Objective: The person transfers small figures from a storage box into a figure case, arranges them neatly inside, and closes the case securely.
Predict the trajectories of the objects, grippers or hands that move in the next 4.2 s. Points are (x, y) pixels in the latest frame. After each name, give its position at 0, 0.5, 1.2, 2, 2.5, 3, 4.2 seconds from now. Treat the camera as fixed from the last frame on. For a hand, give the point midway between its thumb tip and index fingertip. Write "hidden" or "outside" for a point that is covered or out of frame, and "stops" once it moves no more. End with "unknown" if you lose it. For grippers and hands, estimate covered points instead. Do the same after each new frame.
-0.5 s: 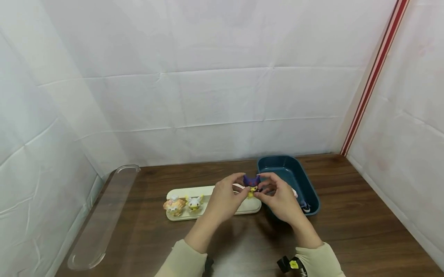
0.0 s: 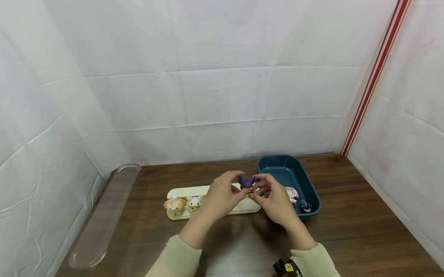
purple-hooded yellow figure: (247, 185) (239, 189) (226, 192) (220, 197) (218, 199) (217, 199) (220, 197)
left hand: (241, 180) (236, 187) (224, 193) (216, 198) (213, 199) (213, 196) (223, 188)
right hand: (246, 184) (238, 190) (230, 192) (224, 199) (222, 201) (221, 202) (229, 192)

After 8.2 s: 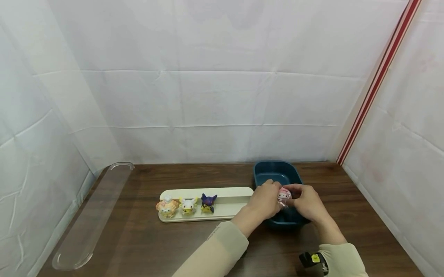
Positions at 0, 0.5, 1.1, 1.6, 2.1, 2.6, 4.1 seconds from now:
pink and white figure: (284, 197) (283, 193) (281, 192) (276, 192) (271, 193) (267, 195) (248, 199)
left hand: (275, 194) (276, 191) (273, 189) (268, 189) (262, 185) (257, 185) (239, 194)
right hand: (277, 192) (276, 188) (274, 185) (272, 186) (267, 187) (263, 189) (243, 195)

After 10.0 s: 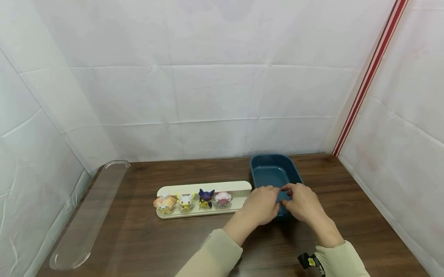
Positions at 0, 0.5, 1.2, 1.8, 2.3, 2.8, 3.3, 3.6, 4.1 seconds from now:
small dark blue figure: hidden hidden hidden (290, 197) (291, 195) (287, 190) (285, 188) (281, 186) (274, 185)
left hand: (273, 194) (278, 197) (280, 204) (281, 202) (281, 200) (283, 195) (282, 188) (278, 185) (271, 184)
right hand: (274, 194) (281, 195) (282, 199) (282, 197) (281, 195) (281, 184) (278, 179) (276, 178) (269, 178)

